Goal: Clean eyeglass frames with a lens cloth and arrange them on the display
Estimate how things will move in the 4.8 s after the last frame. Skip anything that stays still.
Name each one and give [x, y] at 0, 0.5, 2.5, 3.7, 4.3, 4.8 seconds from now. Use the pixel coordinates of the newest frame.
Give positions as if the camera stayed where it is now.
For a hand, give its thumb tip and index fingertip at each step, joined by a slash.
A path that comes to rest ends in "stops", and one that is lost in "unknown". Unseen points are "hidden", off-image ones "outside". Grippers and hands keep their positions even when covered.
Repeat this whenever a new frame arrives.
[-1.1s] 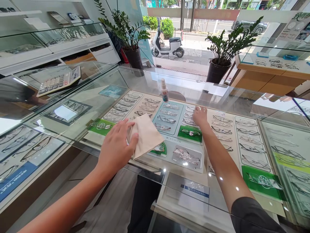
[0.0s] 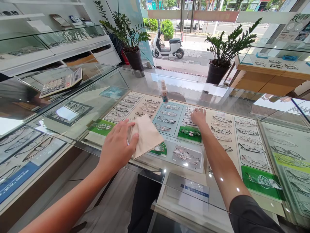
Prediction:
beige lens cloth: [147, 135] [147, 135] [74, 117] [66, 123] stops
display drawer holding a portrait poster: hidden hidden [119, 158] [118, 160] [115, 168] [98, 191]
left hand: [136, 133]/[136, 124] [136, 132]/[136, 124] [62, 122]/[61, 115] [108, 149]/[114, 152] [113, 162]/[117, 162] [94, 199]/[93, 198]
right hand: [192, 113]/[193, 113] [183, 116]/[184, 112] unknown

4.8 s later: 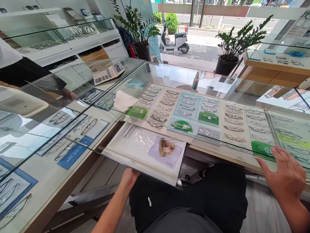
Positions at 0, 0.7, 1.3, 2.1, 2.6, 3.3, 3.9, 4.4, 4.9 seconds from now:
pale pink eyeglasses with tag: [182, 126] [182, 126] [184, 126] [186, 144] [189, 123] [183, 122] stops
dark thin-rimmed eyeglasses: [187, 107] [187, 107] [187, 107] [187, 107] [187, 107] [187, 107] [187, 107] [188, 107] [179, 119]
thin metal eyeglasses with tag: [185, 113] [185, 113] [185, 113] [185, 113] [185, 113] [185, 113] [185, 113] [187, 111] [177, 123]
left hand: [138, 161]/[137, 161] [150, 153]/[147, 149] [180, 125]/[181, 127] [182, 142]/[181, 146] [185, 120]/[184, 121] [181, 141]/[177, 142] [183, 112]/[183, 112] [185, 109]/[185, 111] [178, 120]/[177, 121]
right hand: [259, 158]/[273, 146] [236, 150]/[241, 136] [229, 138]/[233, 128] [229, 137]/[232, 128] [230, 137]/[232, 128] [243, 140]/[245, 128] stops

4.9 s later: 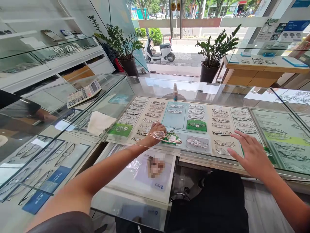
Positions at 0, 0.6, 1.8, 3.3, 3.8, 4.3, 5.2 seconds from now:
small spray bottle: [175, 92] [175, 92] [175, 92] [175, 92] [175, 92] [175, 92] [192, 91]
dark thin-rimmed eyeglasses: [166, 133] [154, 159] [178, 115] [174, 116] stops
thin metal eyeglasses with tag: [165, 137] [154, 163] [172, 129] stops
rose-gold eyeglass frames: [176, 109] [176, 109] hidden [177, 108] [177, 107] [175, 113] [152, 161]
left hand: [165, 133]/[165, 134] [147, 159]/[144, 164] [175, 123]/[174, 121] [174, 111]/[176, 111] [176, 109]/[176, 111] unknown
right hand: [229, 148]/[230, 136] [229, 148]/[230, 136] [229, 147]/[229, 135] [230, 150]/[229, 136] [230, 150]/[230, 136] [229, 147]/[230, 136] [188, 91]/[191, 94]

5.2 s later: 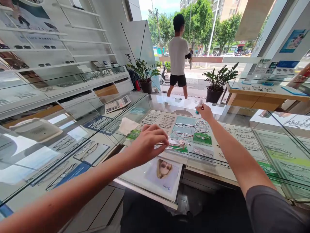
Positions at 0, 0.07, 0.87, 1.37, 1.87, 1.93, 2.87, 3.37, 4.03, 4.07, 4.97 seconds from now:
small spray bottle: [199, 107] [207, 109] [223, 117] stops
pale pink eyeglasses with tag: [176, 145] [176, 145] [176, 145] [176, 145] [176, 145] [176, 145] [176, 145] [176, 145] [181, 143] [181, 143] [185, 123]
dark thin-rimmed eyeglasses: [183, 126] [183, 126] [183, 126] [183, 126] [183, 126] [183, 126] [188, 118] stops
thin metal eyeglasses with tag: [180, 136] [180, 136] [180, 136] [180, 136] [180, 136] [180, 136] [180, 136] [180, 136] [180, 136] [180, 136] [186, 120]
rose-gold eyeglass frames: [175, 141] [178, 132] [190, 111] stops
left hand: [168, 144]/[166, 148] [171, 133]/[170, 136] [187, 111]/[187, 113] [187, 114]/[187, 116] [185, 116]/[185, 116] [185, 119]/[184, 119] [186, 115]/[186, 118] [187, 120]/[185, 121] [181, 140]/[179, 141] [181, 139]/[179, 140] [184, 121]/[182, 120]
right hand: [196, 107]/[198, 109] [203, 109]/[205, 111] [220, 113]/[221, 117] stops

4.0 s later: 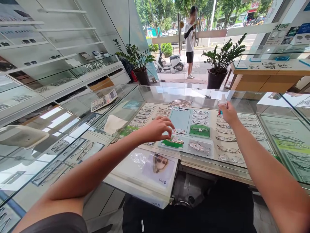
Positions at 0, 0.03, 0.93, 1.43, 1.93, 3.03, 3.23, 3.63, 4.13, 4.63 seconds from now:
beige lens cloth: [114, 124] [114, 124] [114, 124] [114, 124] [114, 124] [114, 124] [114, 124] [114, 124] [117, 118] [116, 118]
pale pink eyeglasses with tag: [173, 140] [174, 140] [178, 117] [175, 116] stops
thin metal eyeglasses with tag: [176, 132] [176, 132] [179, 113] stops
black-rimmed eyeglass frames: [149, 139] [149, 139] [149, 139] [149, 139] [149, 139] [142, 145] [140, 158] [129, 143] [144, 113] [146, 115]
left hand: [171, 138]/[169, 139] [171, 137]/[169, 139] [176, 116]/[174, 114] [126, 138]/[127, 137] [123, 148]/[124, 136] [123, 144]/[116, 132] [122, 142]/[116, 132] [110, 137]/[109, 132] [120, 120]/[115, 117] [119, 120]/[114, 117]
right hand: [218, 104]/[220, 107] [218, 104]/[220, 107] [218, 103]/[220, 106] [215, 107]/[217, 108] [149, 166]/[152, 170] [145, 148]/[145, 149] [143, 161]/[144, 162] [130, 148]/[130, 149] [143, 116]/[145, 118] [145, 117]/[147, 118]

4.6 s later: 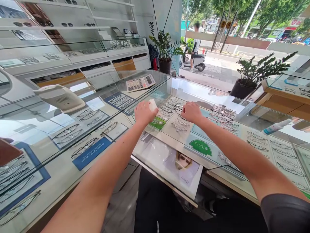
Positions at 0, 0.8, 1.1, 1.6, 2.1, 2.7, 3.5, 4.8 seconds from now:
thin gold-brown eyeglass frames: [181, 125] [181, 125] [181, 125] [181, 125] [181, 125] [181, 125] [182, 124] [185, 162]
left hand: [157, 107]/[151, 103] [157, 107]/[151, 103] [157, 108]/[151, 103] [156, 106]/[151, 99] [183, 155]/[176, 157] [178, 127]/[181, 124] [180, 126]/[180, 127] [177, 160]/[174, 164]
right hand: [183, 112]/[184, 114] [179, 111]/[181, 110] [156, 160]/[160, 160] [176, 148]/[181, 152] [209, 124]/[212, 134] [212, 122]/[210, 131] stops

